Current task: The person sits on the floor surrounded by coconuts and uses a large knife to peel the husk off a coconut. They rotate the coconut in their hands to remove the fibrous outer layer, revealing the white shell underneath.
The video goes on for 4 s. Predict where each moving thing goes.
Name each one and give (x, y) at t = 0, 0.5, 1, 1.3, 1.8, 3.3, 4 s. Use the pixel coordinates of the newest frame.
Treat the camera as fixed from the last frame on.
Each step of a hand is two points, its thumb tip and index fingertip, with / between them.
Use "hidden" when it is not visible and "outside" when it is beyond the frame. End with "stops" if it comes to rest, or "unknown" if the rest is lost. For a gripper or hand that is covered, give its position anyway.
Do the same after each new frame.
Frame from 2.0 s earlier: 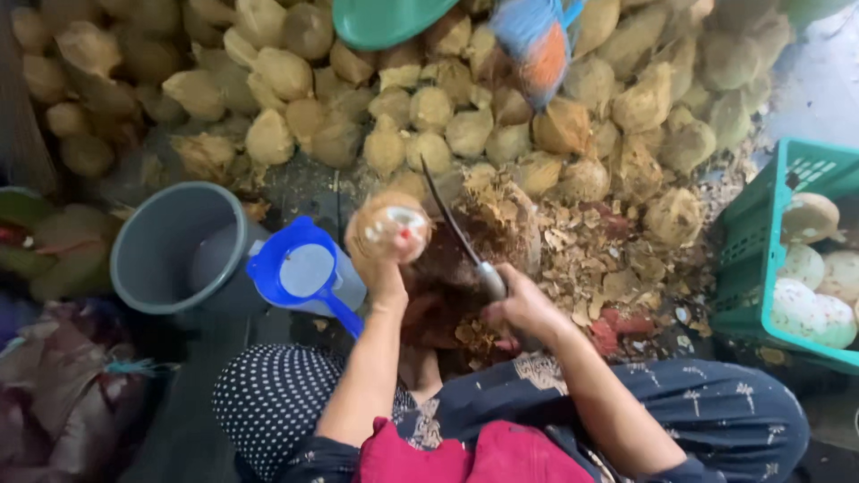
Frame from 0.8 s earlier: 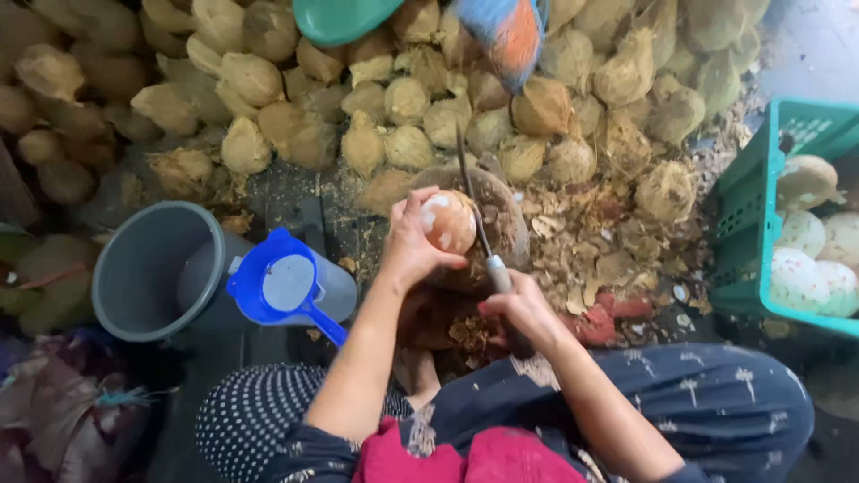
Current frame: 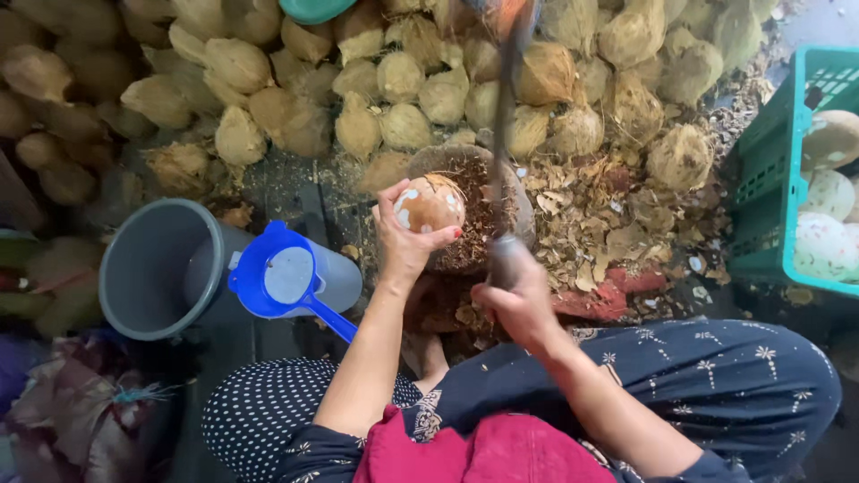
partly shelled coconut: (429, 208) (427, 214) (431, 209) (442, 200) (431, 201) (442, 185) (440, 209)
large curved knife: (501, 215) (483, 240) (496, 245) (496, 227) (519, 214) (499, 214) (489, 247)
left hand: (468, 237)/(409, 183) (455, 242)/(401, 189) (450, 241)/(416, 175) (462, 233)/(431, 169) (451, 231)/(420, 168) (461, 215)/(448, 157) (460, 240)/(430, 173)
right hand: (470, 297)/(485, 281) (473, 306)/(481, 294) (473, 303)/(484, 289) (478, 298)/(492, 282) (478, 288)/(494, 276) (485, 278)/(494, 277) (479, 303)/(488, 299)

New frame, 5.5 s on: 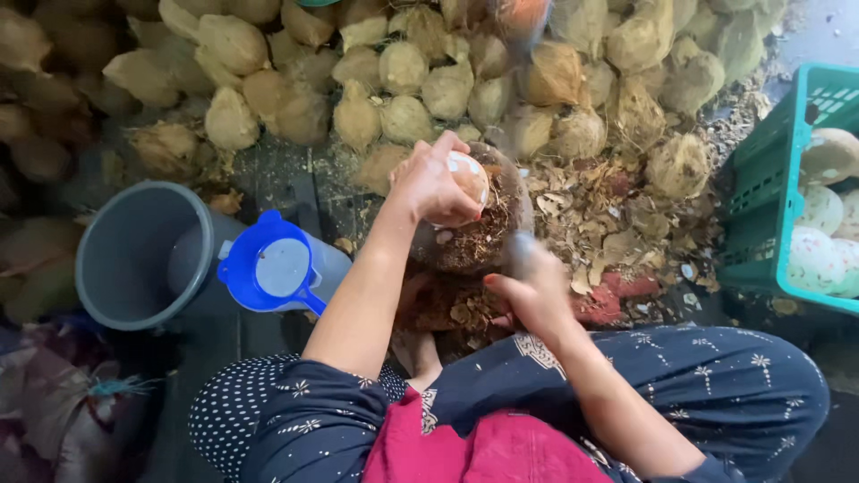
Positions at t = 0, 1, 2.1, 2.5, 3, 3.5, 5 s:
partly shelled coconut: (459, 184) (445, 203) (438, 198) (433, 198) (428, 189) (426, 189) (418, 196)
large curved knife: (518, 225) (539, 223) (487, 239) (522, 250) (524, 226) (476, 254) (464, 255)
left hand: (477, 221)/(464, 153) (468, 239)/(441, 178) (462, 231)/(432, 167) (460, 230)/(429, 165) (461, 215)/(420, 160) (455, 221)/(415, 149) (446, 232)/(417, 155)
right hand: (485, 282)/(501, 275) (508, 291)/(515, 278) (476, 293)/(483, 291) (477, 287)/(491, 303) (481, 281)/(495, 281) (467, 317)/(471, 304) (456, 308)/(466, 309)

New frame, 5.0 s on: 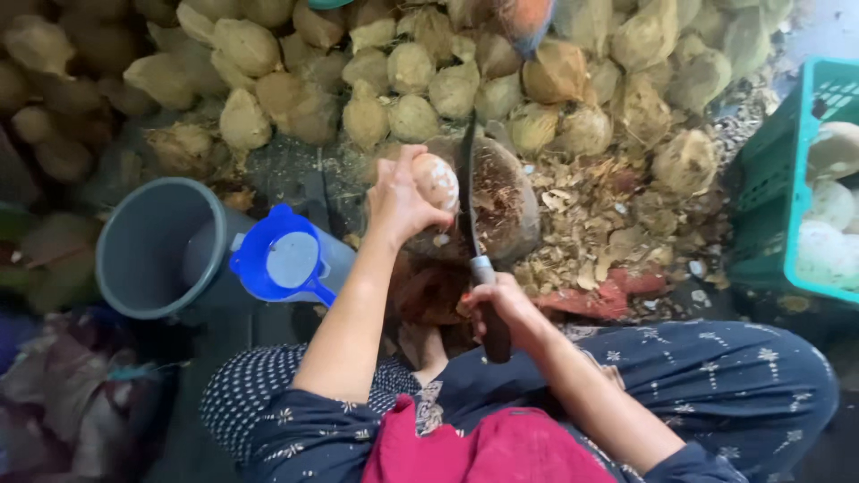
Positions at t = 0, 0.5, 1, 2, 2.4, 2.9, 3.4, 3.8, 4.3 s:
partly shelled coconut: (431, 185) (443, 185) (444, 176) (432, 200) stops
large curved knife: (475, 244) (532, 206) (537, 202) (487, 245) (502, 250) (484, 239) (477, 239) (486, 229) (500, 219)
left hand: (457, 221)/(430, 146) (448, 234)/(447, 154) (446, 225)/(453, 150) (459, 227)/(406, 170) (465, 236)/(429, 169) (460, 233)/(424, 169) (450, 235)/(419, 167) (461, 239)/(431, 167) (461, 235)/(433, 169)
right hand: (467, 296)/(476, 298) (480, 268)/(496, 261) (481, 262)/(493, 262) (482, 306)/(489, 295) (473, 293)/(486, 281) (475, 296)/(484, 288) (475, 289)/(484, 286) (477, 300)/(485, 284) (473, 289)/(490, 285)

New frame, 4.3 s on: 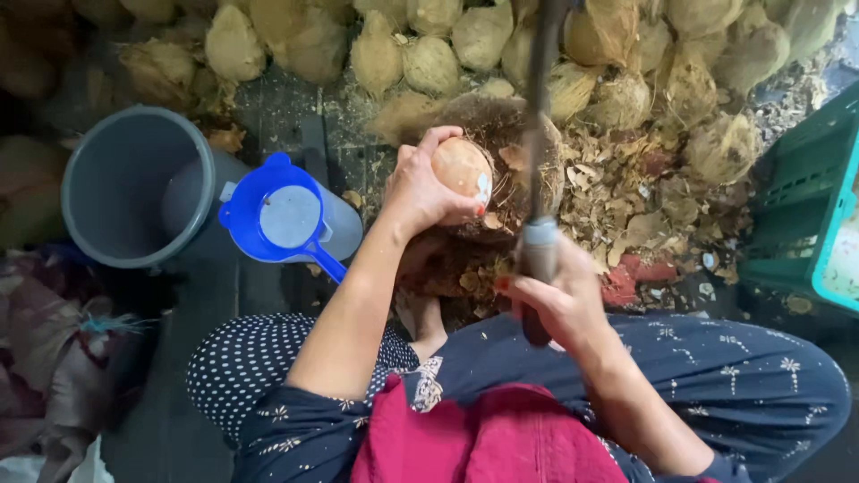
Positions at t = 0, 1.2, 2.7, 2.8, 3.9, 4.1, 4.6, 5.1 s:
large curved knife: (536, 201) (520, 224) (502, 217) (510, 229) (504, 233) (514, 214) (529, 203) (499, 225)
left hand: (482, 212)/(457, 132) (474, 195)/(449, 133) (459, 216)/(446, 131) (459, 214)/(457, 131) (473, 217)/(440, 135) (480, 215)/(458, 126) (476, 214)/(462, 133) (477, 223)/(466, 147)
right hand: (496, 277)/(515, 274) (504, 293)/(510, 275) (489, 278)/(498, 273) (497, 291)/(504, 280) (491, 288)/(501, 276) (492, 284)/(503, 265) (504, 280)/(515, 265) (480, 282)/(491, 276)

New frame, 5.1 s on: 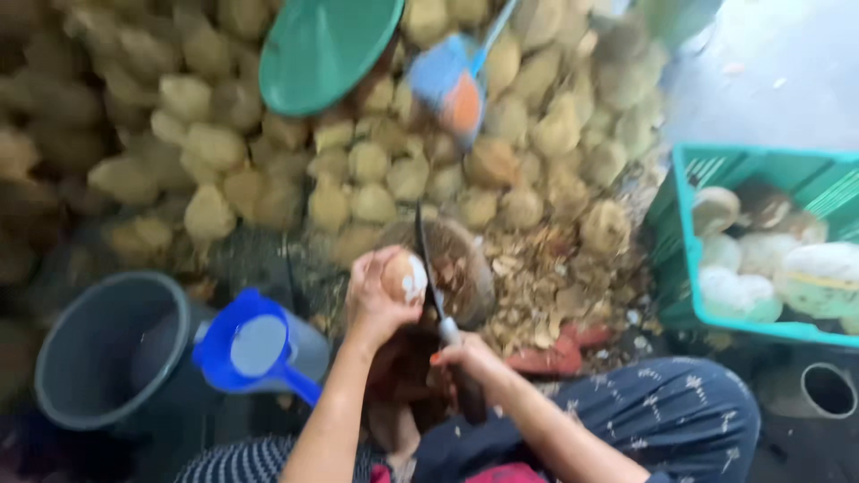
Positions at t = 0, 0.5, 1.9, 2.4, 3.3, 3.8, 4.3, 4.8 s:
partly shelled coconut: (404, 276) (336, 260) (410, 256) (401, 262) (412, 256) (411, 257) (401, 273) (406, 267)
large curved knife: (439, 309) (430, 326) (469, 272) (455, 296) (471, 274) (484, 272) (453, 304) (458, 310)
left hand: (419, 310)/(397, 251) (363, 269)/(307, 240) (422, 292)/(409, 232) (408, 303)/(398, 234) (429, 290)/(415, 231) (427, 292)/(409, 232) (419, 306)/(392, 240) (425, 300)/(401, 242)
right hand: (432, 360)/(441, 355) (436, 378)/(449, 380) (445, 332)/(462, 322) (450, 348)/(457, 343) (448, 327)/(460, 318) (442, 322)/(455, 321) (446, 351)/(453, 347) (443, 342)/(451, 335)

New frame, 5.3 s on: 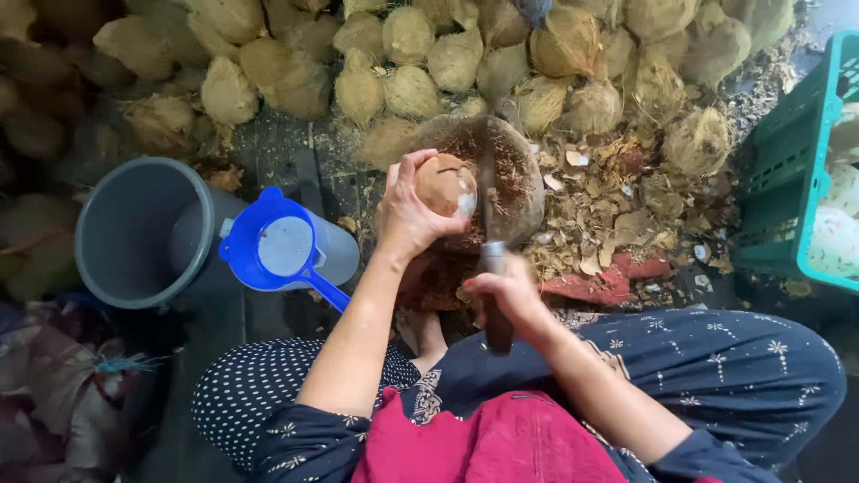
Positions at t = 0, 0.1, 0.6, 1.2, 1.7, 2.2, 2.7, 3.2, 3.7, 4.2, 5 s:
partly shelled coconut: (444, 188) (439, 188) (442, 186) (443, 183) (439, 181) (463, 175) (461, 175) (461, 178) (454, 180) (447, 183) (443, 188)
large curved knife: (490, 231) (483, 237) (485, 232) (472, 225) (497, 240) (508, 214) (508, 209) (490, 230) (555, 207) (551, 206) (486, 243)
left hand: (469, 225)/(432, 154) (468, 226)/(430, 155) (466, 226)/(426, 155) (463, 228)/(432, 157) (469, 224)/(428, 138) (470, 222)/(474, 148) (458, 221)/(468, 146) (457, 225)/(463, 150) (472, 222)/(435, 152) (470, 224)/(425, 156) (468, 227)/(416, 161)
right hand: (472, 278)/(482, 282) (467, 287)/(476, 288) (468, 289)/(479, 281) (466, 280)/(474, 261) (483, 299)/(490, 290) (489, 269)/(497, 263) (494, 261)/(506, 254) (477, 278)/(483, 280) (506, 269)/(528, 255) (502, 269)/(514, 272) (477, 289)/(481, 287)

